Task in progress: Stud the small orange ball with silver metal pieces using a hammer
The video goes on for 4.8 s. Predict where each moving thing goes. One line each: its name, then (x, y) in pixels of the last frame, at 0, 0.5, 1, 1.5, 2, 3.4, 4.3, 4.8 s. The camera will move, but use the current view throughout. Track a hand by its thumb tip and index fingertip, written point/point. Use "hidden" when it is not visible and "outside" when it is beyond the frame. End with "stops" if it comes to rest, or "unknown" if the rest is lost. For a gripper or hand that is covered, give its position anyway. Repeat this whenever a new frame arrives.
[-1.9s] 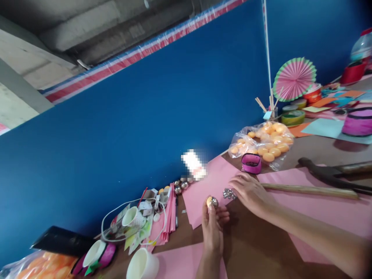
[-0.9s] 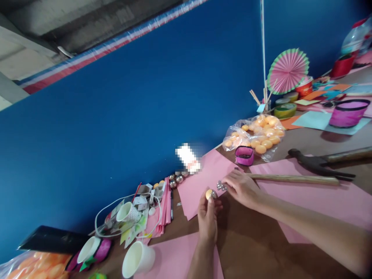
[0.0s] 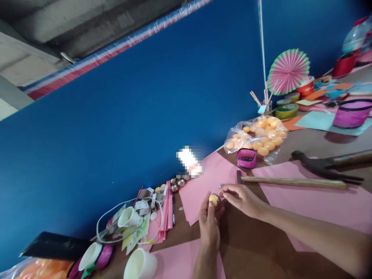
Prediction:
left hand: (211, 202)/(209, 193) (214, 203)/(210, 194) (216, 203)/(210, 192) (217, 204)/(212, 194) stops
right hand: (224, 194)/(221, 197) (223, 192)/(222, 195) (224, 193)/(223, 195) (223, 194)/(222, 196) (222, 197)/(224, 200) (221, 200)/(223, 204) stops

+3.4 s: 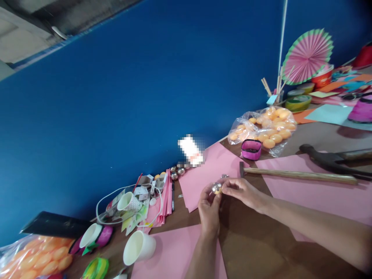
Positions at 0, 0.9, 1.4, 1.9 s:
right hand: (223, 189)/(224, 193) (223, 190)/(225, 192) (222, 191)/(225, 192) (223, 188)/(222, 184)

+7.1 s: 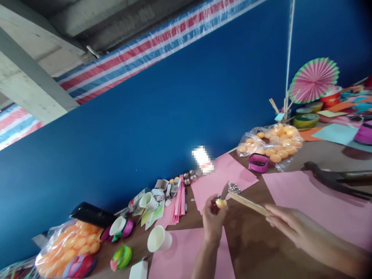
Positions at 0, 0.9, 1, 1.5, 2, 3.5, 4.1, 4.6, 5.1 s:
small hammer with light wooden handle: hidden (260, 200) (259, 200) (255, 204) (256, 203) (254, 208) (253, 205) (254, 208) (254, 210)

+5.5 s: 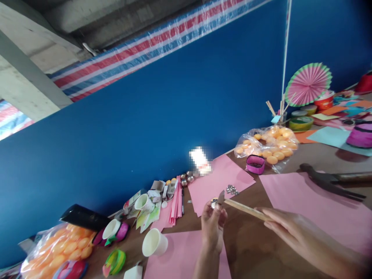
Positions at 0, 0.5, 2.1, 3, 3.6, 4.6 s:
small orange ball with silver studs: (216, 204) (214, 200) (217, 200) (217, 200) (218, 202) (224, 208)
right hand: (269, 222)/(257, 212) (270, 223)/(259, 212) (268, 224)/(262, 216) (267, 224)/(263, 222) (271, 221)/(269, 220) (274, 226)/(265, 215)

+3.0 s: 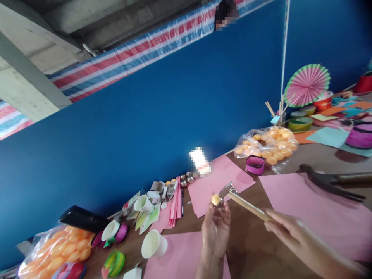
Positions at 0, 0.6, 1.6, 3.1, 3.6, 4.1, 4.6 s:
small orange ball with silver studs: (217, 201) (218, 203) (224, 209) (221, 208) (219, 205) (218, 204) (222, 205)
left hand: (213, 205)/(213, 195) (213, 207)/(214, 200) (217, 208)/(217, 198) (219, 210)/(218, 205) (217, 209)/(217, 207) (216, 207)/(218, 203) (217, 208)/(217, 202)
right hand: (267, 225)/(263, 223) (271, 222)/(269, 221) (274, 227)/(265, 216) (272, 223)/(264, 213) (272, 223)/(265, 215) stops

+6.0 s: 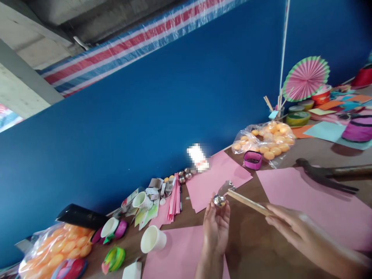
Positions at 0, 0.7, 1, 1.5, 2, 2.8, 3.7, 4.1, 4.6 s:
small hammer with light wooden handle: (253, 205) (253, 205) (253, 205) (253, 205) (249, 206) (285, 183) stops

